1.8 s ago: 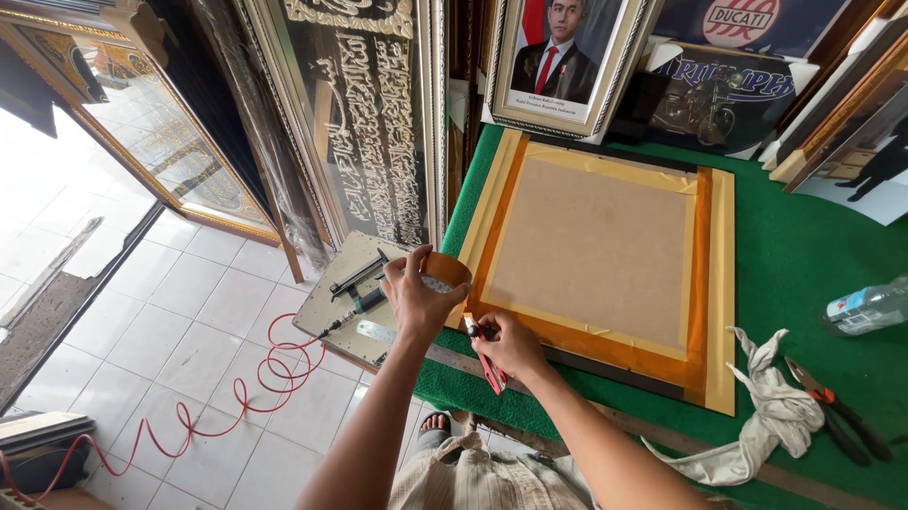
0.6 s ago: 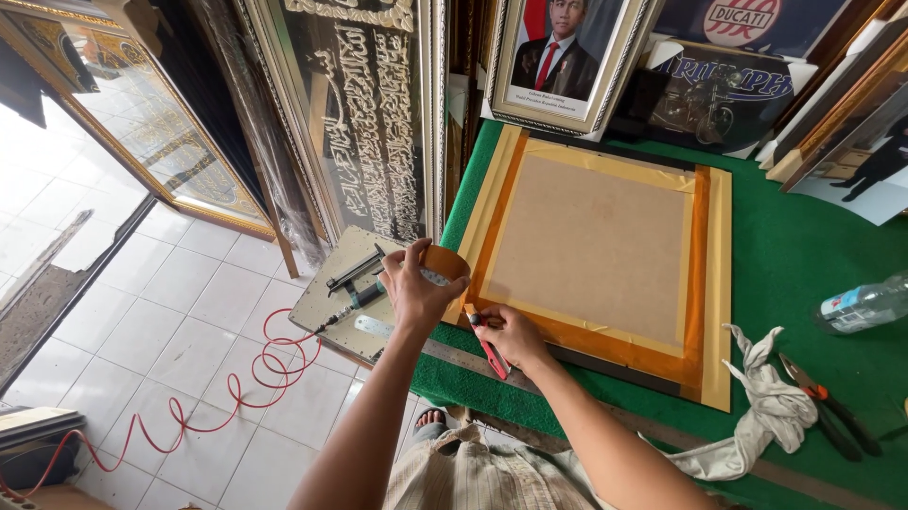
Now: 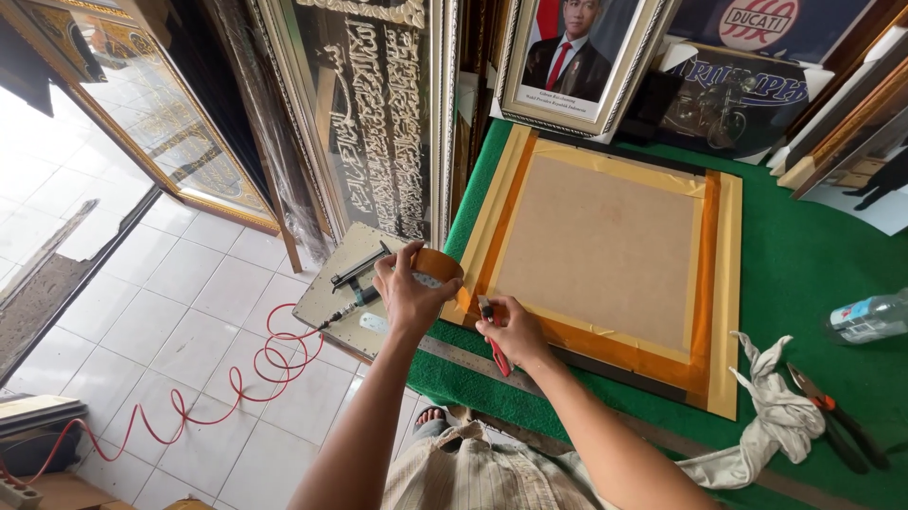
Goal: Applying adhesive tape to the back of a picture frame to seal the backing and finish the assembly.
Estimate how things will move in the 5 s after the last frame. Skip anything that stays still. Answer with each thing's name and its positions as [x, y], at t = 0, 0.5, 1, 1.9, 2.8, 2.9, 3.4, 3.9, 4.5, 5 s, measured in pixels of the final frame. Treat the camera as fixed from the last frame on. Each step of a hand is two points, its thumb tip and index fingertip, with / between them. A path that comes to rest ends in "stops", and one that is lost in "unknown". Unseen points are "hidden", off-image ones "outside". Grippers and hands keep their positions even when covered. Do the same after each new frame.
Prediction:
brown packing tape roll: [436, 269] [443, 265] [430, 269] [426, 255] [526, 235] stops
red utility knife: [494, 340] [494, 348] [509, 330] [492, 283] [607, 278] stops
white cloth rag: [769, 418] [769, 418] [769, 418] [769, 418] [769, 418] [767, 393] [826, 310] [775, 309] stops
yellow masking tape roll: hidden hidden hidden hidden outside outside outside outside [625, 322] [614, 337]
left hand: [461, 286]/[420, 247] [467, 284]/[428, 244] [454, 285]/[415, 248] [437, 268]/[403, 270] [547, 273]/[552, 239] [574, 288]/[582, 259] [766, 368]/[785, 339] [759, 373]/[759, 351] [627, 341]/[611, 317] [616, 369]/[607, 345]
right hand: [480, 323]/[491, 300] [474, 332]/[481, 314] [486, 327]/[501, 317] [472, 289]/[493, 298] [683, 343]/[672, 379] [731, 397]/[786, 392] [886, 337]/[884, 328] outside [635, 334]/[637, 300] [600, 355]/[633, 330]

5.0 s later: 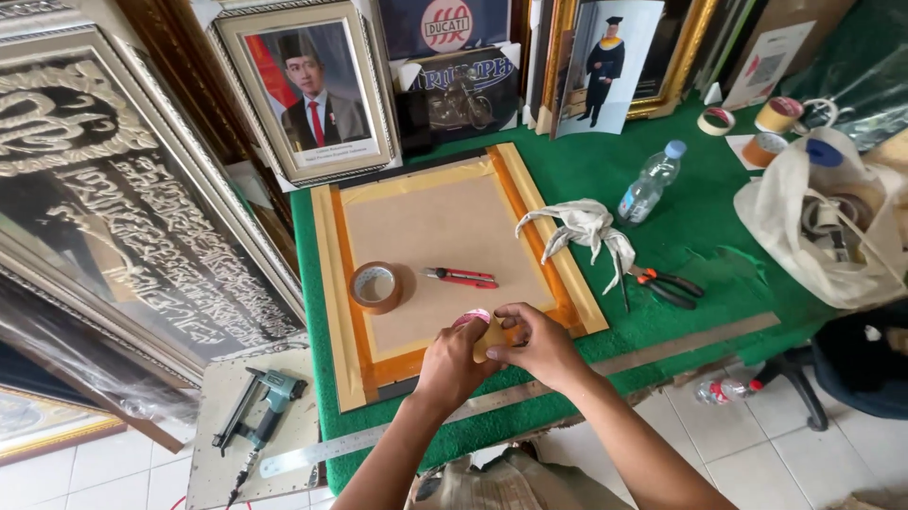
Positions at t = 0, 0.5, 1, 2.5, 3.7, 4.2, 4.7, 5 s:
yellow masking tape roll: [485, 331] [501, 329] [500, 321] [498, 336] [441, 367] stops
left hand: [502, 357]/[486, 341] [521, 354]/[506, 332] [519, 343]/[508, 324] [516, 366]/[502, 331] [470, 361]/[428, 323] [469, 367]/[430, 325] stops
right hand: [483, 355]/[497, 315] [506, 347]/[520, 318] [503, 338]/[522, 312] [515, 336]/[521, 316] [580, 323]/[579, 323] [580, 325]/[581, 323] [581, 327]/[582, 323] [581, 331]/[600, 300]

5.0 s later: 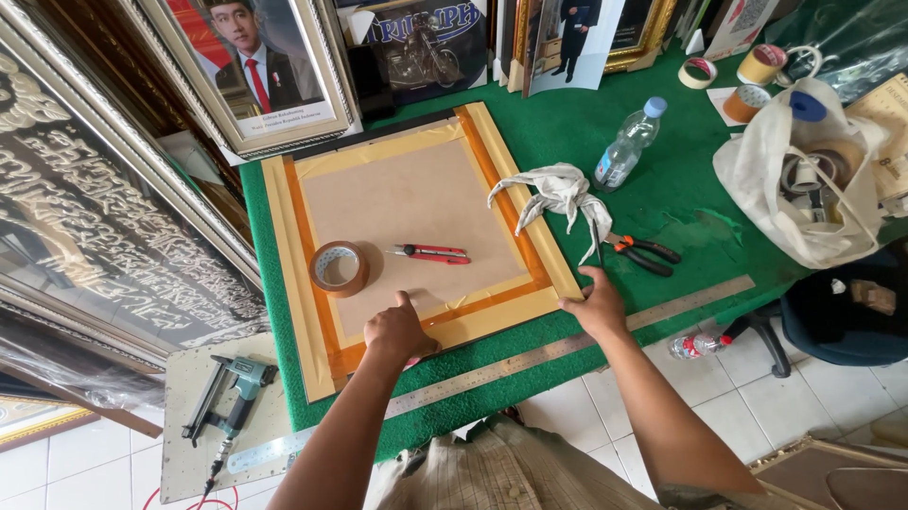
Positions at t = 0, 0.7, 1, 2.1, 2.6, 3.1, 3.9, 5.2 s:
red utility knife: [433, 254] [433, 254] [433, 254] [433, 254] [433, 254] [433, 254] [433, 254] [348, 415]
yellow masking tape roll: [414, 350] [353, 371] [292, 397] [288, 393] hidden hidden hidden [294, 383]
left hand: [444, 353]/[399, 303] [388, 358]/[366, 332] [315, 389]/[292, 369] [320, 392]/[292, 361] [323, 393]/[294, 378] [315, 378]/[301, 372] [305, 382]/[302, 375] [313, 374]/[316, 367]
right hand: [559, 304]/[578, 271] [560, 301]/[583, 280] [560, 300]/[582, 284] [559, 296]/[584, 287] [540, 303]/[556, 277] [310, 427]/[328, 372] [368, 341]/[379, 309] [330, 405]/[330, 374]

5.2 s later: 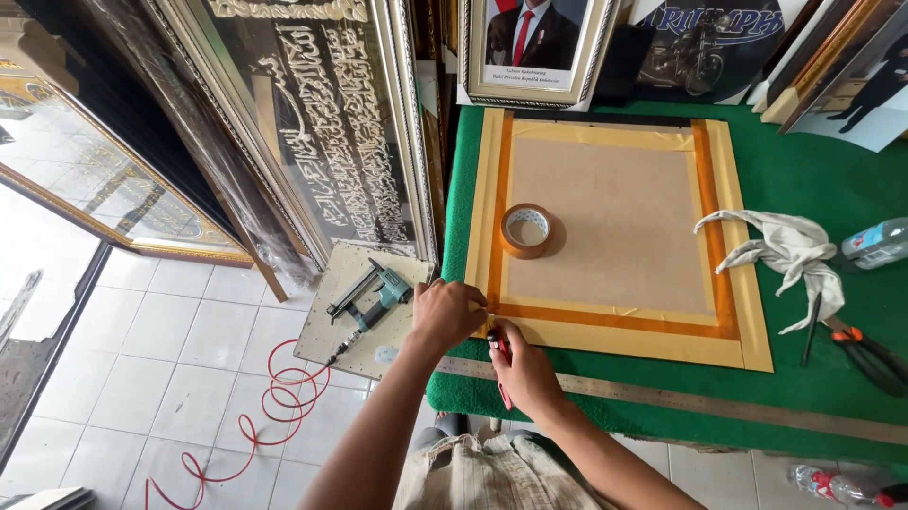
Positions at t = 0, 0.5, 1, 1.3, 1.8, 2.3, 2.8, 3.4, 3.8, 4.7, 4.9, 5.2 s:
brown packing tape roll: [526, 231] [526, 231] [526, 231] [526, 231] [526, 231] [526, 231] [526, 231] [526, 231] [526, 231] [710, 275] [734, 281] [815, 261]
red utility knife: [501, 366] [501, 365] [501, 375] [501, 379] [502, 390] [504, 408] [509, 303] [507, 309] [638, 322] [906, 357] stops
white cloth rag: [789, 251] [789, 251] [789, 251] [789, 251] [789, 251] [789, 251] [789, 251] [789, 251] [789, 251] [789, 251] [776, 244] outside
yellow masking tape roll: [461, 315] [461, 312] [463, 315] [464, 318] [465, 327] [468, 327] [454, 318] [384, 260] [584, 292] [897, 297] stops
left hand: [481, 314]/[483, 309] [482, 313]/[485, 306] [479, 315]/[480, 308] [477, 313]/[479, 309] [478, 321]/[480, 316] [482, 330]/[481, 322] [468, 328]/[464, 319] [376, 263]/[367, 255] [589, 319]/[600, 306] [703, 303]/[711, 300] [732, 310]/[742, 303] [810, 297]/[815, 282]
right hand: [489, 349]/[494, 321] [488, 348]/[493, 320] [493, 364]/[491, 336] [495, 366]/[494, 342] [496, 377]/[496, 353] [495, 393]/[497, 371] [501, 343]/[517, 316] [490, 356]/[515, 325] [614, 288]/[611, 297] [882, 277]/outside [796, 259]/[811, 231] outside

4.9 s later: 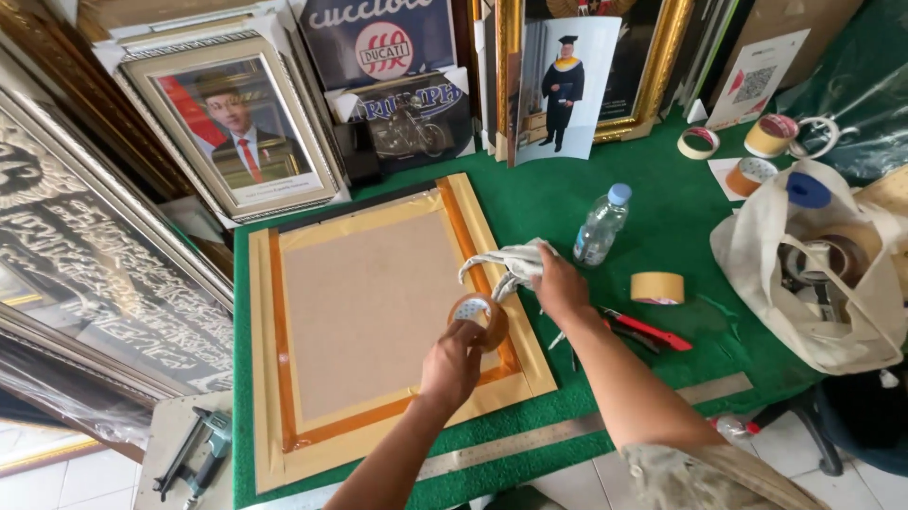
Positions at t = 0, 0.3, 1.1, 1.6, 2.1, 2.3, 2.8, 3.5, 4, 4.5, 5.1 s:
brown packing tape roll: [477, 322] [541, 276] [548, 287] stops
white cloth rag: [521, 266] [638, 234] [555, 402] [522, 435] [520, 442] [487, 449] [406, 460] [379, 479] [372, 476] [364, 477] [450, 448]
left hand: [479, 350]/[485, 341] [543, 311]/[543, 297] [400, 497]/[382, 434] [282, 488]/[253, 438] [273, 498]/[248, 444] [278, 496]/[247, 443] [277, 494]/[240, 440] [278, 497]/[241, 444] [273, 500]/[243, 442] outside/[242, 446] [365, 487]/[354, 432]
right hand: [535, 276]/[539, 247] [686, 209]/[682, 229] [499, 393]/[492, 377] [485, 398]/[488, 389] [503, 411]/[509, 399] [427, 430]/[428, 416] [344, 452]/[338, 439] [321, 476]/[300, 458] [321, 495]/[295, 483] [303, 492]/[278, 473] [410, 445]/[392, 417]

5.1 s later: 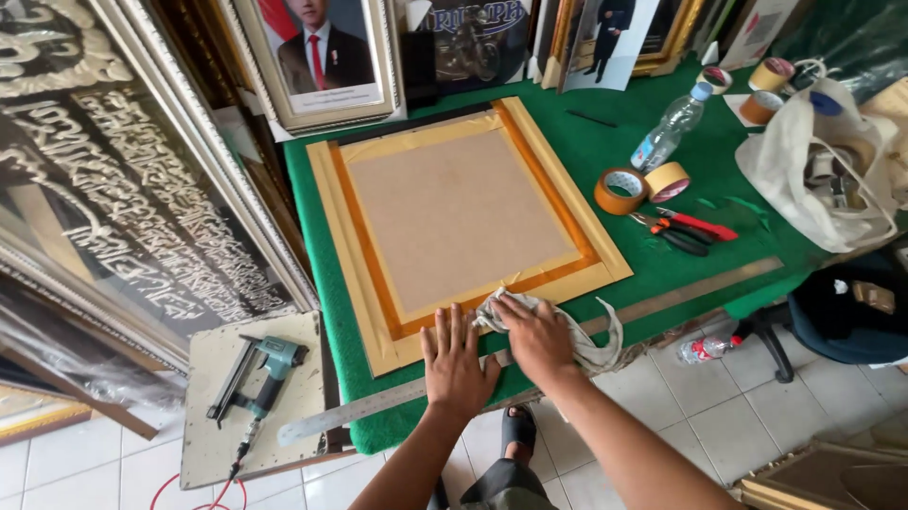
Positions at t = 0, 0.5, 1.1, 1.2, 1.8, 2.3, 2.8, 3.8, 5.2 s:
white cloth rag: [556, 327] [567, 303] [545, 316] [551, 314] [526, 322] [525, 322] [560, 313] [473, 343] [656, 295]
left hand: [492, 359]/[472, 314] [512, 352]/[478, 306] [510, 355]/[478, 312] [513, 353]/[477, 310] [416, 382]/[389, 338] [422, 372]/[386, 331] [478, 350]/[461, 300] [404, 379]/[366, 330] [538, 346]/[519, 299]
right hand: [517, 328]/[495, 306] [538, 286]/[519, 273] [493, 305]/[475, 292] [500, 303]/[477, 292] [472, 319]/[448, 306] [489, 310]/[456, 297] [534, 309]/[502, 283] [415, 354]/[384, 337] [660, 292]/[636, 260]

